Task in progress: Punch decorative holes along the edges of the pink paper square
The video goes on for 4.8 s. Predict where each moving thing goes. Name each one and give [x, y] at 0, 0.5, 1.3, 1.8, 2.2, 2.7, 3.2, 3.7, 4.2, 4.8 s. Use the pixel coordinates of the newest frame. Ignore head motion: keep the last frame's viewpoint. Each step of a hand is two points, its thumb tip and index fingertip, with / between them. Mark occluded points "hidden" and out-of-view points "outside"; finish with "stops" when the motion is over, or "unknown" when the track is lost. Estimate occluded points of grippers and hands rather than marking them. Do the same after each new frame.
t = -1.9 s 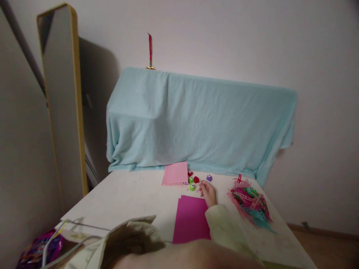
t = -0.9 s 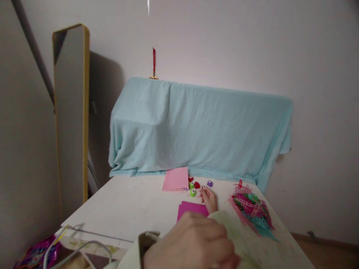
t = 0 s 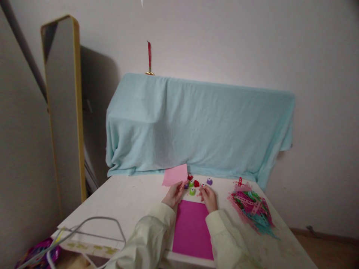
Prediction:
pink paper square: [176, 175] [183, 171] [182, 170] [176, 168] [168, 169] [165, 170] [164, 168] [162, 169] [166, 168] [173, 168]
small purple craft punch: hidden hidden hidden hidden [180, 181] [180, 181] [180, 181] [188, 177] [196, 173] [193, 177]
left hand: [183, 181]/[184, 181] [191, 184]/[194, 187] [190, 184]/[192, 187] [182, 180]/[186, 185] [176, 178]/[181, 183] [178, 180]/[181, 186] [173, 177]/[177, 183] [172, 177]/[176, 188] [174, 177]/[179, 187] [181, 179]/[183, 187]

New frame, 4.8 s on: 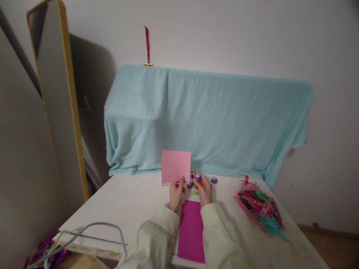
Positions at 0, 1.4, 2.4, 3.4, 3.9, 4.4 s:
small purple craft punch: [197, 177] [192, 180] [191, 181] stops
right hand: [196, 180]/[199, 172] [196, 179]/[194, 177] [195, 180]/[193, 176] [191, 182]/[190, 179] [192, 182]/[190, 182] [192, 181]/[190, 179]

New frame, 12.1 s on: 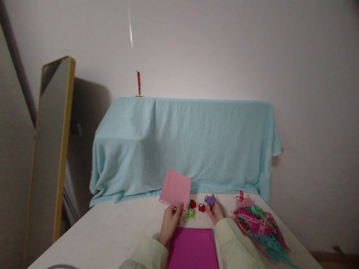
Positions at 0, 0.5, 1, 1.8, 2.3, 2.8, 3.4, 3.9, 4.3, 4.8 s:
pink paper square: [176, 189] [175, 189] [169, 189] [168, 190] [168, 190] [170, 190] [172, 190] [173, 191] [174, 191] [178, 191]
left hand: [182, 205]/[181, 218] [182, 204]/[181, 218] [179, 201]/[180, 214] [181, 204]/[181, 211] [181, 205]/[182, 208] [182, 205]/[183, 208] [182, 207]/[184, 208] [183, 207]/[183, 210] [184, 208]/[184, 211] [185, 210]/[186, 214]

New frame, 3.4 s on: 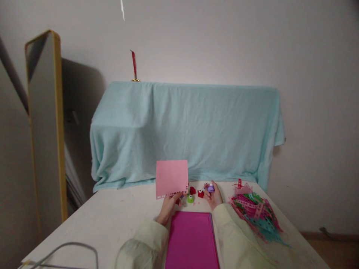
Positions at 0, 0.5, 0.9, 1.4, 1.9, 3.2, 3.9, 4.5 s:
pink paper square: [172, 178] [173, 178] [174, 178] [178, 179] [180, 179] [184, 186] stops
left hand: [182, 193]/[183, 195] [182, 193]/[183, 196] [183, 194]/[183, 196] [185, 196]/[185, 200] [185, 198]/[185, 201] [190, 200]/[193, 204] stops
right hand: [211, 181]/[206, 187] [208, 181]/[205, 187] [199, 187]/[199, 188] [197, 188]/[197, 191] [197, 190]/[196, 189] [197, 189]/[198, 193] stops

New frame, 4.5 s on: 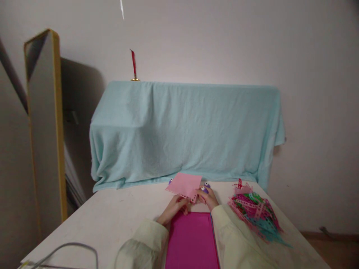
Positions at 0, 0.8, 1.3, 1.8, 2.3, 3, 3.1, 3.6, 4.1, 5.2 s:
pink paper square: [185, 186] [185, 187] [184, 188] [182, 184] [182, 188] [184, 186] [183, 180] [182, 182] [175, 178] [175, 179]
small purple craft punch: [205, 191] [204, 191] [204, 191] [204, 192] [203, 191] [203, 192] [203, 192] [203, 192] hidden [201, 199]
left hand: [190, 199]/[192, 206] [190, 199]/[192, 206] [190, 198]/[192, 208] [189, 196]/[191, 209] [187, 194]/[190, 211] [184, 192]/[188, 196] [181, 190]/[185, 192] [187, 195]/[186, 204] [180, 190]/[179, 201] [179, 191]/[179, 198]
right hand: [197, 189]/[197, 192] [197, 189]/[197, 192] [196, 190]/[196, 192] [195, 191]/[197, 194] [195, 192]/[197, 194] [195, 192]/[198, 194] [195, 192]/[198, 194] [195, 192]/[197, 195] [205, 186]/[205, 187] [201, 188]/[204, 193]

